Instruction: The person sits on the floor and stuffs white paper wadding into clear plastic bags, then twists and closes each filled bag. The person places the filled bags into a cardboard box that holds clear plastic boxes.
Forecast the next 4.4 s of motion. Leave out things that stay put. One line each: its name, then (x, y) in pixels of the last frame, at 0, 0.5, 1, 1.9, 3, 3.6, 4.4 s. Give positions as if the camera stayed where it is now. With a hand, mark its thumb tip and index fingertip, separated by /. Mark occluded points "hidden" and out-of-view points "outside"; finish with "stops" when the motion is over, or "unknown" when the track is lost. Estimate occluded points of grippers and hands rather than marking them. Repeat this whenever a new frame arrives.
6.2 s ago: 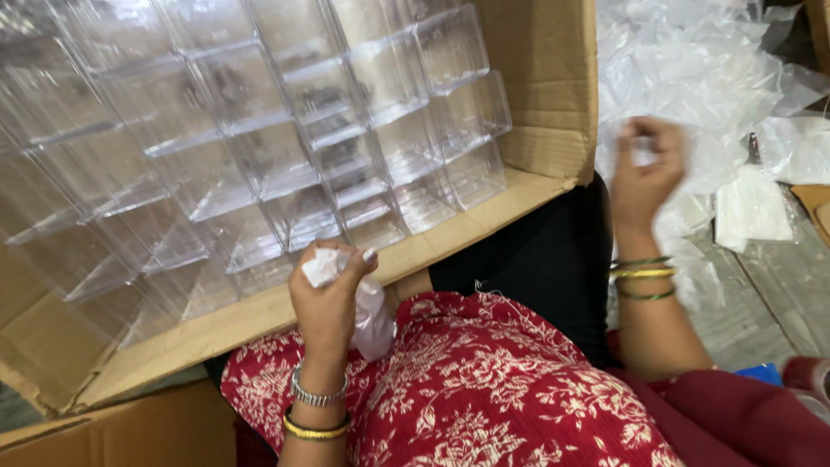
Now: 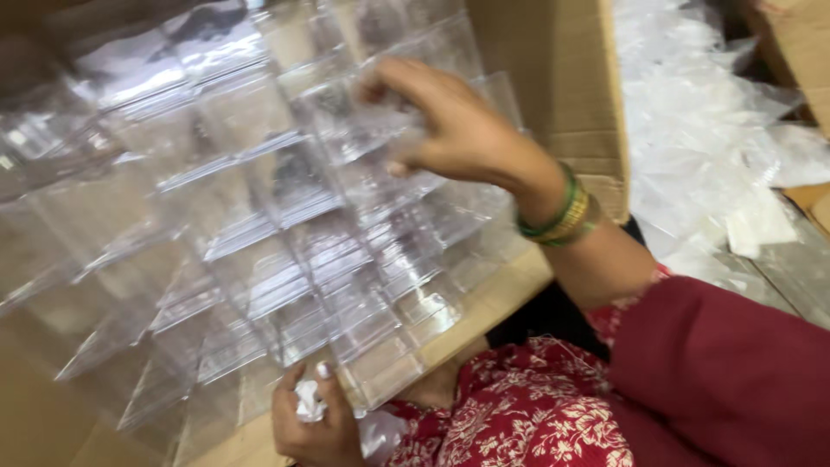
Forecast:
bunch of white plastic bags: (344, 418) (345, 394) (345, 374) (452, 386) (415, 385) (421, 372) (454, 392)
clear plastic bag: hidden hidden hidden (480, 337) (472, 335) (440, 299) (467, 302)

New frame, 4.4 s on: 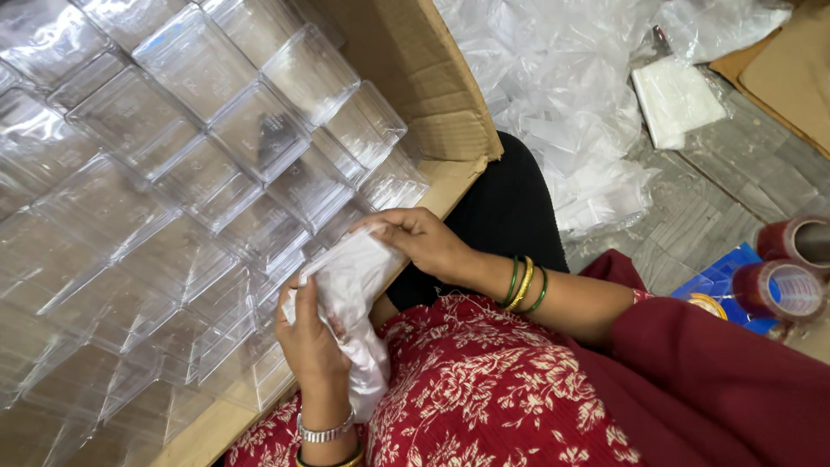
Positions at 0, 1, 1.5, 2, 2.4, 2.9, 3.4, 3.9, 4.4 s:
bunch of white plastic bags: (357, 363) (321, 320) (314, 350) (331, 377) (344, 366) (272, 337) (347, 355) (337, 373) (311, 303)
clear plastic bag: (353, 275) (345, 312) (354, 296) (414, 318) (416, 323) (342, 341) (361, 274) (407, 342) (433, 298)
clear plastic box: hidden (383, 320) (350, 230) hidden hidden hidden hidden hidden hidden
left hand: (311, 278)/(317, 268) (288, 254)/(290, 266) (320, 289)/(300, 274) (351, 317)/(346, 291) (386, 332)/(379, 316) (293, 314)/(298, 313) (321, 303)/(313, 296) (360, 332)/(368, 317) (328, 294)/(328, 280)
right hand: (371, 229)/(350, 230) (376, 295)/(346, 269) (354, 208)/(350, 196) (413, 280)/(402, 290) (392, 258)/(389, 269) (410, 324)/(403, 333) (389, 229)/(387, 240) (391, 301)/(388, 307) (421, 225)/(404, 231)

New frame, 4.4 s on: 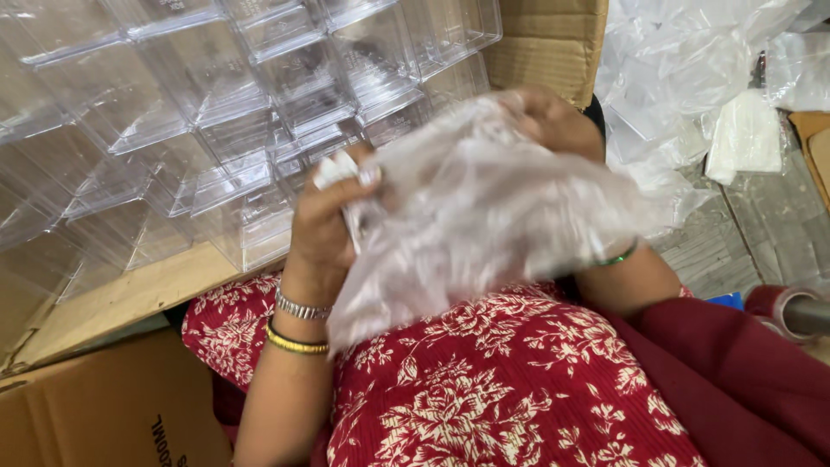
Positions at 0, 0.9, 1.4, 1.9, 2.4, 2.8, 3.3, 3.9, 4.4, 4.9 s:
bunch of white plastic bags: (344, 182) (387, 234) (354, 226) (378, 252) (391, 248) (399, 269) (382, 216) (367, 182) (354, 179) (319, 246)
clear plastic bag: (480, 221) (466, 156) (437, 185) (442, 181) (443, 137) (440, 178) (451, 227) (705, 82) hidden hidden
left hand: (366, 180)/(369, 165) (375, 134)/(380, 141) (351, 135)/(373, 141) (371, 139)/(379, 143) (354, 137)/(377, 130) (377, 145)/(399, 142) (404, 143)/(411, 163) (378, 151)/(372, 114) (395, 170)/(383, 170) (302, 182)/(290, 150)
right hand: (508, 134)/(486, 135) (451, 101)/(433, 74) (429, 149)/(410, 87) (423, 165)/(412, 122) (451, 117)/(437, 90) (442, 155)/(443, 110) (467, 151)/(434, 155) (715, 55)/(740, 48) (681, 32)/(700, 36) (368, 180)/(357, 165)

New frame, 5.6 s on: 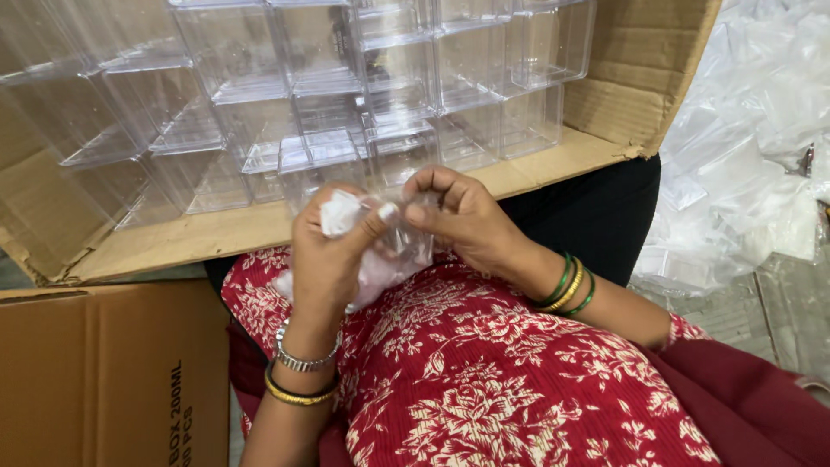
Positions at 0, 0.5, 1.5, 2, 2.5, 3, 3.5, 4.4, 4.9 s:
bunch of white plastic bags: (357, 253) (334, 270) (327, 287) (375, 249) (405, 237) (394, 236) (373, 253) (366, 288) (366, 262)
clear plastic bag: (402, 236) (381, 257) (312, 184) (467, 277) (744, 154) hidden hidden hidden hidden
clear plastic bag: hidden hidden hidden hidden hidden hidden (405, 211) (406, 219) (391, 183)
left hand: (383, 210)/(370, 202) (332, 225)/(351, 237) (290, 193)/(291, 194) (404, 195)/(403, 205) (405, 195)/(411, 164) (414, 183)/(398, 181) (383, 194)/(372, 190) (356, 185)/(379, 199) (362, 160)/(353, 168)
right hand: (417, 205)/(411, 192) (415, 200)/(412, 215) (382, 160)/(369, 139) (479, 198)/(460, 197) (770, 133)/(764, 135) (546, 155)/(556, 144) (432, 192)/(430, 182) (477, 140)/(457, 148) (432, 150)/(409, 124)

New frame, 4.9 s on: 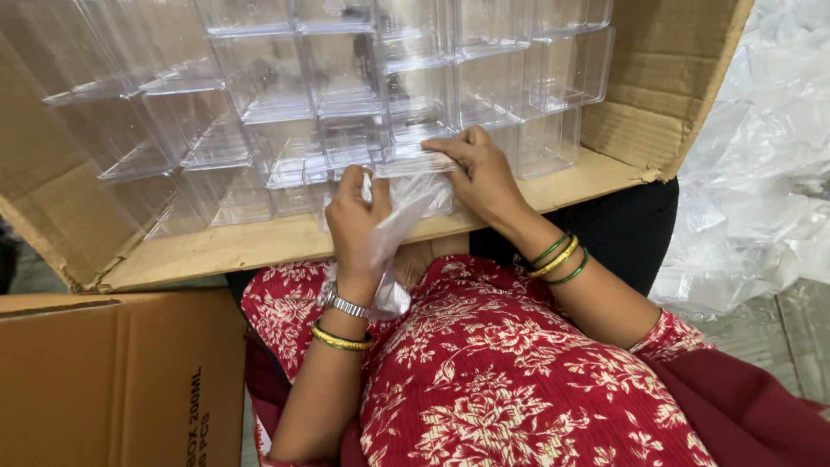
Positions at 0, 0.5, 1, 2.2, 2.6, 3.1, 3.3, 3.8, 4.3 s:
bunch of white plastic bags: (383, 279) (388, 263) (417, 267) (396, 261) (383, 269) (317, 273) (339, 265) (344, 271) (362, 277)
clear plastic bag: (409, 201) (442, 232) (540, 261) hidden hidden hidden hidden hidden hidden
clear plastic bag: hidden hidden hidden (414, 225) (415, 251) (362, 251) (355, 214) (351, 203) (381, 215)
left hand: (381, 179)/(373, 186) (406, 199)/(411, 219) (442, 219)/(427, 208) (385, 209)/(375, 202) (361, 220)/(357, 219) (300, 236)/(309, 232) (303, 187)/(297, 196) (300, 170)/(297, 172) (340, 194)/(341, 197)
right hand: (450, 169)/(429, 144) (489, 171)/(466, 146) (589, 196)/(573, 194) (434, 213)/(434, 206) (421, 211)/(418, 215) (410, 181)/(413, 178) (366, 168)/(365, 153) (377, 166)/(365, 155) (399, 168)/(391, 160)

